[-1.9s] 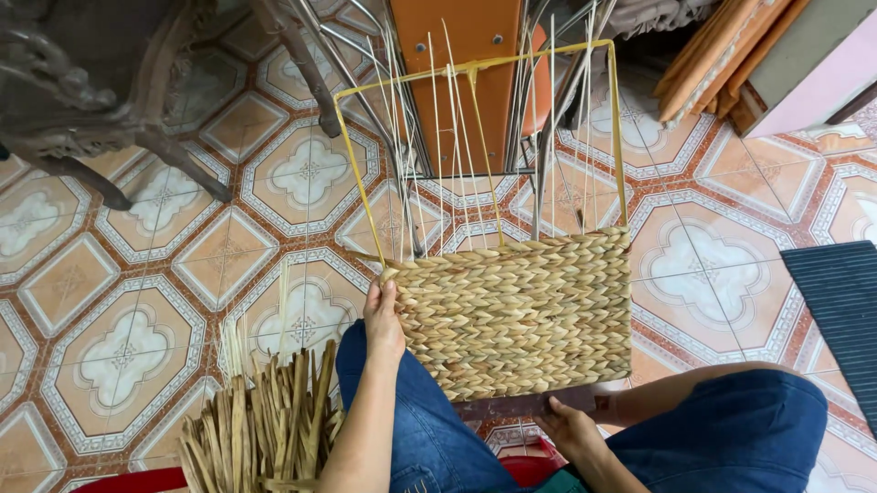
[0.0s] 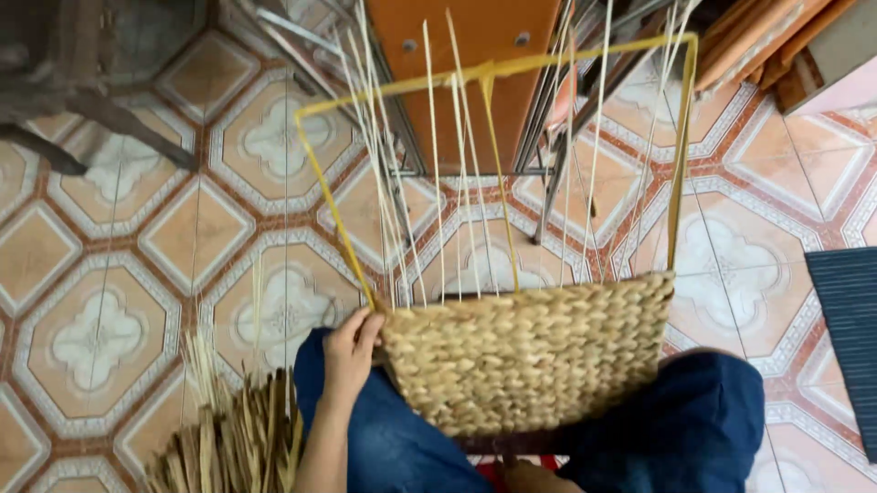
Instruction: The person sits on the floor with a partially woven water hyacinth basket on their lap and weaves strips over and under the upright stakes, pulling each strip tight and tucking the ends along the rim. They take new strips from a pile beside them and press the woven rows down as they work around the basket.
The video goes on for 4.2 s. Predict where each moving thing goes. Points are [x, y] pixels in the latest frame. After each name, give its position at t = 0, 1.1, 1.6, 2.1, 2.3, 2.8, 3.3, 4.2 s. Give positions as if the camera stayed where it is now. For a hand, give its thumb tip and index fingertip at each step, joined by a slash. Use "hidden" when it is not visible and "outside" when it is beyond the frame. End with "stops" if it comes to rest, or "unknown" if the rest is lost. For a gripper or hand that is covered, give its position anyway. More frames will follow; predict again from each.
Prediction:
partly woven basket panel on yellow frame: [521, 322] [575, 293] stops
long water hyacinth strip: hidden [347, 297] [334, 266] [340, 267] [346, 267] [342, 270] [398, 281] [493, 174]
left hand: [381, 315]/[376, 306] [403, 339]/[396, 329] [440, 272]/[435, 266] [440, 267]/[437, 259] [438, 268]/[437, 265] [439, 270]/[433, 256] [446, 259]/[448, 251] [438, 252]/[446, 257]

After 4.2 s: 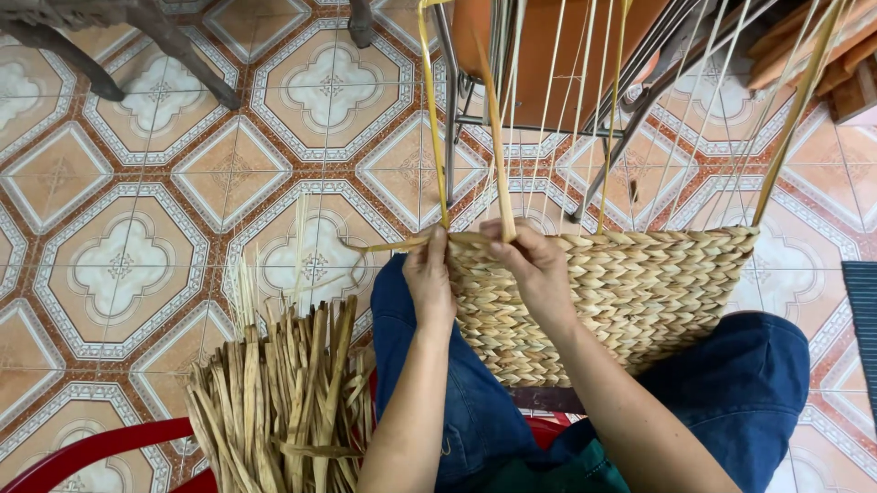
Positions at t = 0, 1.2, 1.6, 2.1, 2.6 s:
long water hyacinth strip: [497, 144] [493, 357] [496, 352] stops
left hand: [439, 233]/[447, 237] [471, 229]/[476, 232] [455, 226]/[464, 219] [318, 378]/[298, 378] [256, 350]/[255, 342]
right hand: [492, 246]/[485, 232] [488, 245]/[491, 225] [506, 238]/[518, 239] [510, 240]/[520, 239] [514, 241]/[521, 238]

